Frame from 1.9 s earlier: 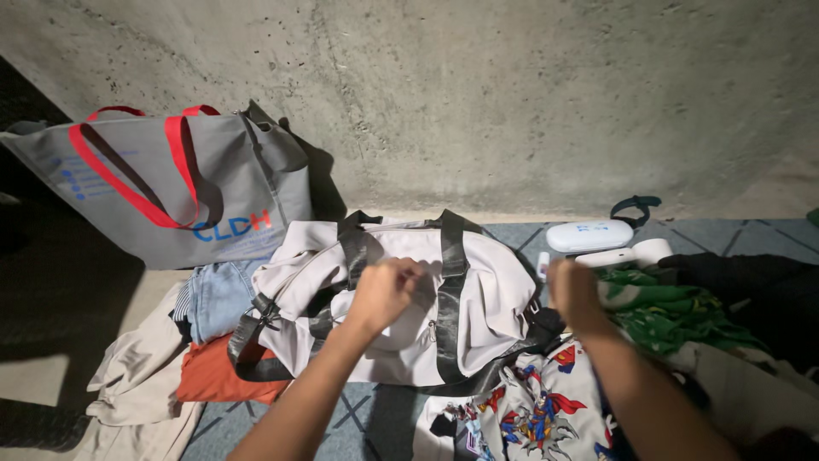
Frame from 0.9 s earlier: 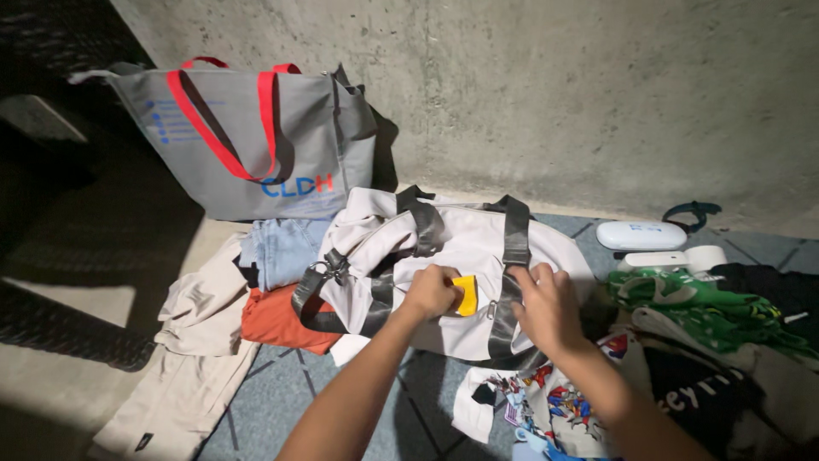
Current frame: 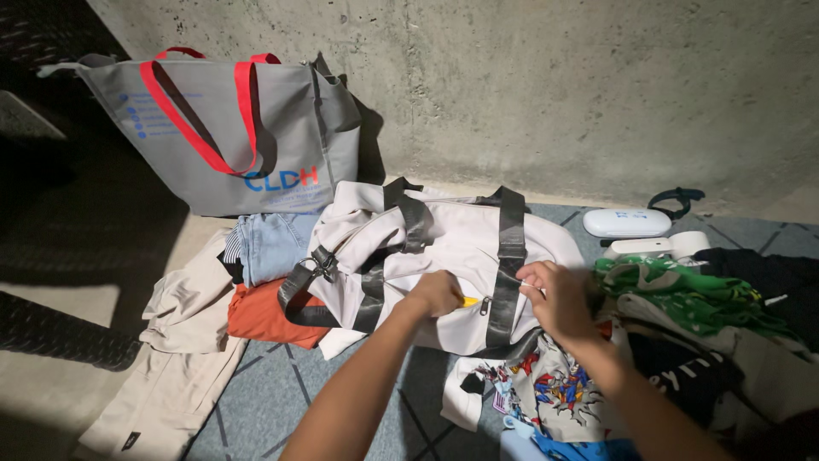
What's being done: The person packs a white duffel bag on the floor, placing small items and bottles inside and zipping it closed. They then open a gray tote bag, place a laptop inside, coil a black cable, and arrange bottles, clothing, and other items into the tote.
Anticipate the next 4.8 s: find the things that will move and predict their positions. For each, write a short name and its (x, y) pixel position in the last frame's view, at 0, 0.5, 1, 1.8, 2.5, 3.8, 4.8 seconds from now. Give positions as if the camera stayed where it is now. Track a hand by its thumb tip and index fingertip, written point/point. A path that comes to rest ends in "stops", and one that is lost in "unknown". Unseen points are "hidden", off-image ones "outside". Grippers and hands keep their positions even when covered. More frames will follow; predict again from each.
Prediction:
small white bottle: hidden hidden hidden (579, 229) (439, 220) hidden hidden
left hand: (455, 302)/(459, 299) (452, 296)/(455, 291) (504, 250)/(521, 242) (476, 228)/(488, 219) (441, 229)/(442, 216) (447, 298)/(437, 294) (431, 315)/(433, 310)
right hand: (520, 288)/(520, 277) (527, 286)/(522, 273) (604, 251)/(595, 245) (575, 246)/(569, 237) (450, 245)/(456, 227) (488, 340)/(462, 320) (481, 334)/(454, 312)

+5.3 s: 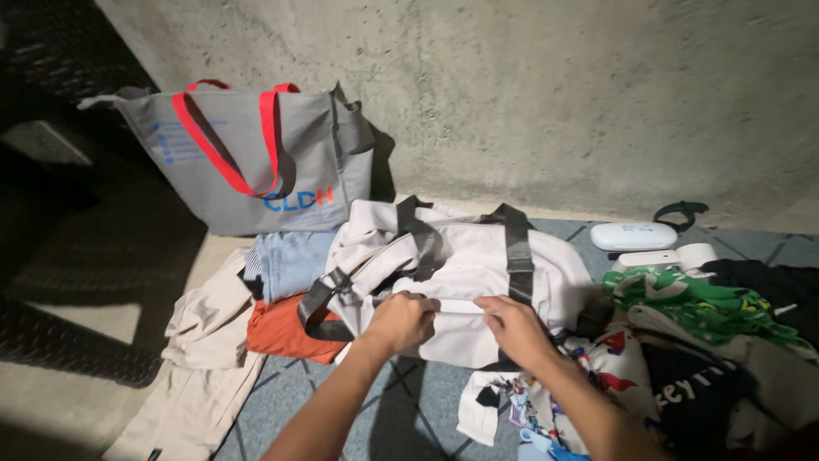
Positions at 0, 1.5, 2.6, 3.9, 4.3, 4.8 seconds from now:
white handheld fan: (668, 257) (681, 269) (410, 258) (465, 309) stops
left hand: (433, 320)/(437, 310) (547, 237)/(551, 231) (394, 281)/(401, 272) (445, 326)/(439, 313) (469, 329)/(458, 290) (462, 326)/(459, 277)
right hand: (486, 316)/(477, 301) (639, 263)/(631, 256) (508, 280)/(506, 260) (502, 296)/(506, 294) (491, 304)/(489, 294) (494, 348)/(492, 325)

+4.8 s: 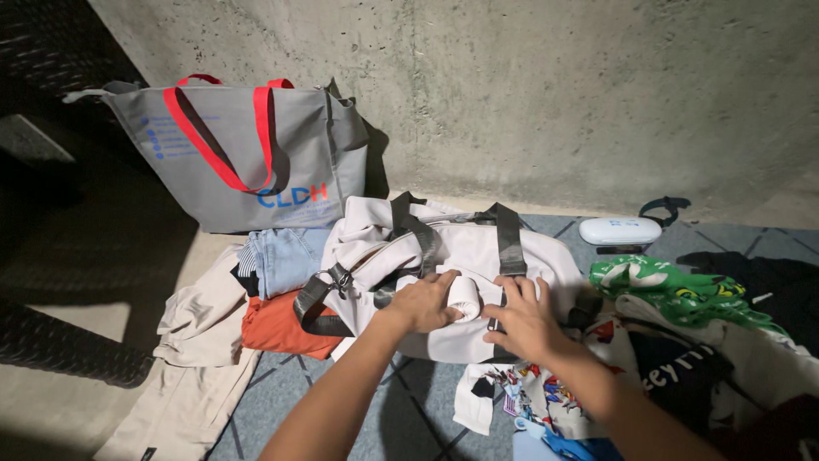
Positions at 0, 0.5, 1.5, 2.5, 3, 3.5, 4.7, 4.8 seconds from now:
white handheld fan: (462, 298) (464, 324) (351, 345) (375, 391) stops
white glasses case: (619, 230) (619, 230) (619, 230) (619, 230) (619, 230) (619, 230) (609, 238) (601, 224)
small black tube: (619, 250) (619, 250) (619, 250) (619, 250) (619, 250) (605, 268) (636, 240) (638, 235)
left hand: (457, 318)/(454, 270) (457, 344)/(467, 301) (324, 323)/(331, 323) (351, 310)/(337, 290) (489, 258)/(489, 241) (560, 251)/(561, 239) (585, 237)/(570, 220) (561, 225)/(550, 211)
right hand: (489, 339)/(487, 316) (494, 336)/(495, 332) (468, 332)/(461, 323) (483, 332)/(484, 309) (643, 264)/(648, 251) (616, 270)/(612, 263) (634, 250)/(633, 233) (635, 248)/(636, 228)

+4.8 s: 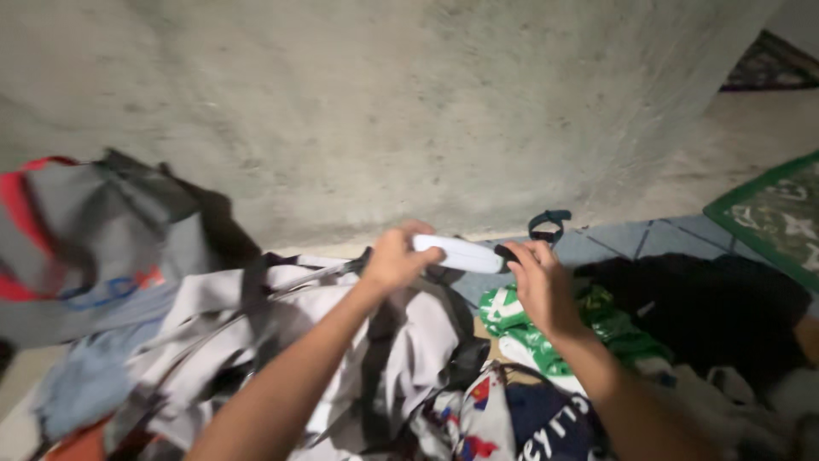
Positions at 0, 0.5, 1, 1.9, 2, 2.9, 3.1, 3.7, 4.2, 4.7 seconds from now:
white duffel bag with dark straps: (307, 352) (307, 352) (307, 352) (307, 352) (307, 352) (298, 333) (298, 355) (305, 344) stops
white glasses case: (458, 254) (263, 356) (202, 388) outside stops
small black tube: (507, 254) (396, 308) (371, 370) (323, 385) (332, 375) (277, 358) (281, 410) (312, 390) (327, 402) (358, 410)
left hand: (436, 254)/(427, 239) (253, 351)/(256, 315) (254, 385)/(261, 335) (304, 399)/(307, 367) (324, 385)/(328, 363) (252, 407)/(254, 376) (263, 445)/(260, 400) (316, 414)/(301, 378) (316, 412)/(318, 392) (340, 414)/(338, 400)
right hand: (512, 265)/(507, 245) (385, 284)/(383, 284) (353, 364)/(359, 351) (343, 389)/(338, 369) (344, 380)/(338, 363) (357, 344)/(341, 333) (354, 396)/(344, 385) (359, 427)/(349, 388) (361, 411)/(352, 376) (359, 426)/(356, 375)

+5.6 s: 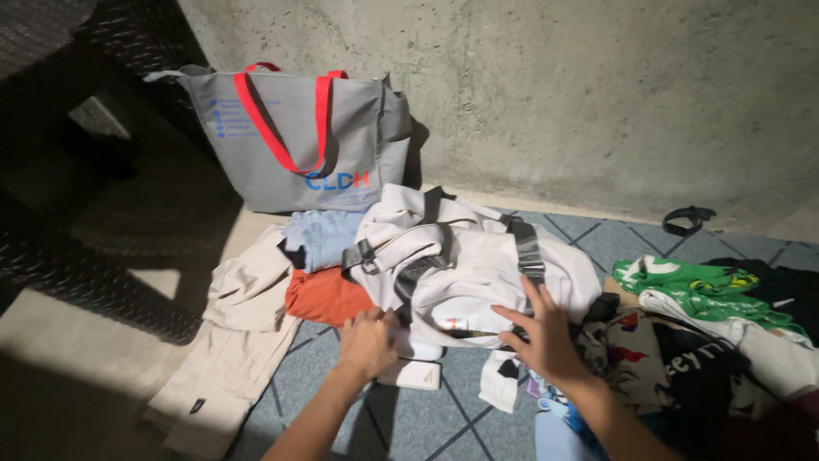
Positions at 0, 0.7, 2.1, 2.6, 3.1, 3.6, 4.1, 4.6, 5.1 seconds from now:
dark wristwatch: (687, 220) (698, 227) (588, 244) (554, 299) (542, 309) (535, 307) (502, 303) (507, 304) (510, 308)
left hand: (393, 350)/(394, 321) (587, 252)/(590, 239) (552, 280)/(547, 253) (520, 303)/(523, 255) (512, 307)/(504, 285) (514, 324)/(508, 304) (492, 293)/(509, 287) (485, 282)/(489, 295) (491, 288)/(498, 299)
right hand: (498, 335)/(493, 307) (682, 249)/(685, 240) (574, 247)/(579, 236) (557, 257)/(545, 269) (553, 275)/(548, 286) (551, 276)/(545, 279) (521, 306)/(509, 285) (524, 301)/(514, 293) (523, 300)/(517, 309)

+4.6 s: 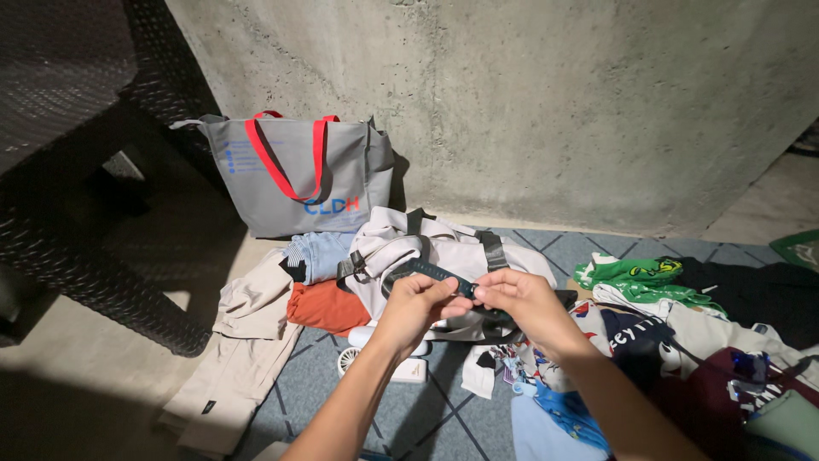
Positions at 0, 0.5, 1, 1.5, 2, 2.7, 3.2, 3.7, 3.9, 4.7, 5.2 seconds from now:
white duffel bag with dark straps: (442, 254) (442, 254) (442, 254) (442, 254) (442, 254) (442, 254) (442, 254) (442, 254) (442, 254) (442, 254) (450, 271)
dark wristwatch: (458, 284) (460, 286) (483, 301) (495, 311) (471, 302) (470, 294) (470, 298) (472, 292) (469, 289) (443, 314) (463, 326)
left hand: (451, 279)/(455, 290) (456, 283)/(462, 292) (475, 306)/(465, 301) (480, 307)/(472, 298) (454, 281)/(465, 280) (459, 279)/(464, 278) (471, 283)/(469, 280) (460, 275)/(466, 278) (461, 275)/(463, 275) (444, 322)/(446, 312) (457, 331)/(457, 316)
right hand: (482, 293)/(476, 288) (482, 292)/(479, 301) (486, 299)/(477, 304) (485, 301)/(484, 293) (488, 311)/(481, 294) (493, 298)/(482, 275) (487, 303)/(479, 280) (488, 294)/(479, 271) (484, 293)/(475, 271) (491, 319)/(491, 300) (503, 336)/(498, 313)

